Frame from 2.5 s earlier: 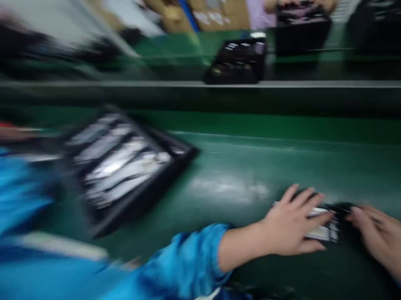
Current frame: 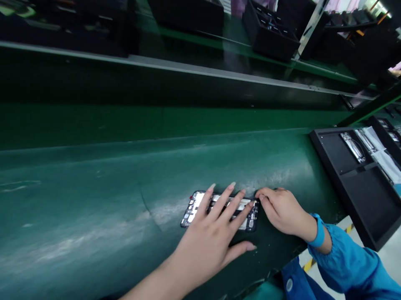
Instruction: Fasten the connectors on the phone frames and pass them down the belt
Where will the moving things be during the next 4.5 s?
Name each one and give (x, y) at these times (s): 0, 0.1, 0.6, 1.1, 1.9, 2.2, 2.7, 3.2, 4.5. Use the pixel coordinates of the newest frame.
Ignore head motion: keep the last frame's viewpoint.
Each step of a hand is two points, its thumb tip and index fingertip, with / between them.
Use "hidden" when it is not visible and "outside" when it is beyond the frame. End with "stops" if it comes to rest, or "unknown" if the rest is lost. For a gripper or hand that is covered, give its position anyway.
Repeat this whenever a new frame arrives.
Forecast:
open phone frame with black ribbon cable: (219, 211) (222, 213) (239, 203) (240, 203) (239, 203) (239, 204) (239, 203) (238, 203) (240, 215)
left hand: (255, 241)/(253, 206) (256, 241)/(254, 213) (247, 243)/(259, 223) (246, 244)/(260, 224) (247, 246)/(259, 224) (247, 246)/(259, 225) (247, 246)/(260, 224) (247, 244)/(260, 224) (237, 200)/(235, 196)
right hand: (263, 196)/(256, 200) (264, 203)/(258, 207) (271, 200)/(263, 209) (250, 181)/(255, 192) (248, 183)/(254, 193) (248, 184)/(254, 194) (251, 189)/(257, 198) (247, 191)/(256, 198) (265, 200)/(268, 204)

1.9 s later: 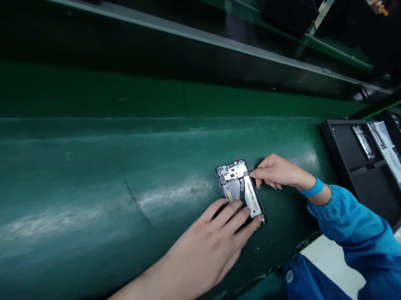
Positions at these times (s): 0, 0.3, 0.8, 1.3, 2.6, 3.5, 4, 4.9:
open phone frame with black ribbon cable: (241, 197) (241, 197) (240, 196) (240, 196) (242, 209) (240, 216) stops
left hand: (249, 242)/(262, 220) (249, 242)/(262, 220) (248, 242)/(263, 220) (248, 240)/(263, 219) (239, 193)/(236, 189) (237, 198)/(237, 202) stops
right hand: (251, 175)/(257, 187) (251, 176)/(258, 188) (254, 182)/(260, 192) (249, 183)/(260, 192) (269, 195)/(272, 199) (249, 200)/(253, 201) (250, 200)/(255, 201) (254, 198)/(257, 198)

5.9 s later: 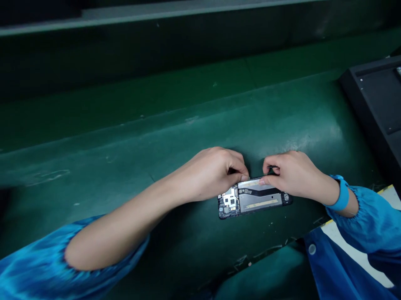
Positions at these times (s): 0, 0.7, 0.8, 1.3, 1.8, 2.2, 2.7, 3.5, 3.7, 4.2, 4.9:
open phone frame with black ribbon cable: (254, 196) (254, 196) (255, 196) (255, 195) (257, 195) (258, 195) (256, 195) (256, 203) (241, 201) stops
left hand: (239, 176)/(246, 186) (251, 173)/(256, 181) (252, 173)/(257, 182) (252, 173)/(258, 180) (255, 174)/(261, 180) (254, 173)/(264, 181) (258, 172)/(267, 179) (249, 180)/(256, 182) (247, 177)/(255, 181) (247, 174)/(254, 181) (251, 175)/(257, 182)
right hand: (262, 179)/(267, 175) (269, 178)/(270, 177) (270, 178)/(272, 178) (273, 174)/(273, 177) (277, 175)/(278, 179) (278, 175)/(280, 179) (277, 175)/(279, 178) (267, 179)/(270, 180) (268, 178)/(268, 179) stops

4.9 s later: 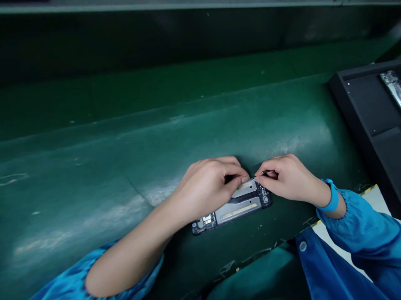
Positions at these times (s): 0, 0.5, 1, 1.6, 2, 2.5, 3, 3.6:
left hand: (240, 177)/(247, 184) (243, 174)/(250, 183) (243, 174)/(250, 183) (246, 174)/(252, 184) (245, 175)/(251, 184) (245, 174)/(252, 182) (243, 175)/(249, 183) (249, 175)/(254, 181)

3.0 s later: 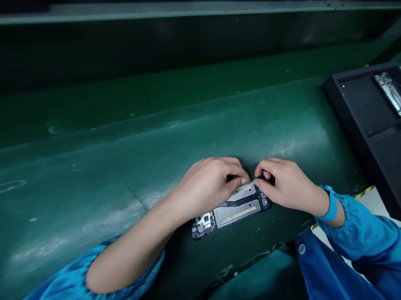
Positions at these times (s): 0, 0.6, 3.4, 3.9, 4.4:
open phone frame with black ribbon cable: (231, 208) (232, 211) (233, 202) (219, 195) (205, 217)
left hand: (240, 179)/(247, 187) (246, 178)/(252, 184) (251, 178)/(250, 163) (231, 172)/(237, 167) (228, 172)/(239, 175)

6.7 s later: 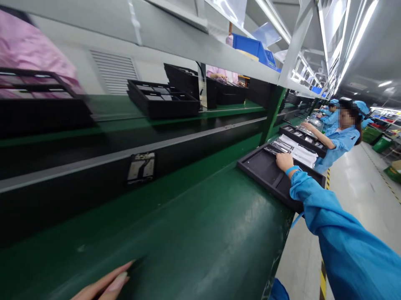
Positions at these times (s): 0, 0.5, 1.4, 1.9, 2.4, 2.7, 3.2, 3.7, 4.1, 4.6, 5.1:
open phone frame with black ribbon cable: (276, 152) (210, 220) outside outside outside outside outside outside stops
black two-compartment tray: (280, 175) (280, 175) (280, 175) (252, 200) (266, 189) (253, 195) stops
right hand: (275, 162)/(278, 158) (235, 214)/(231, 214) (228, 245)/(233, 230) (243, 236)/(240, 228) (251, 215)/(249, 208) (220, 266)/(222, 263) outside/(229, 296) (211, 299)/outside (209, 296)/outside (209, 289)/(216, 298) (207, 294)/(216, 297)

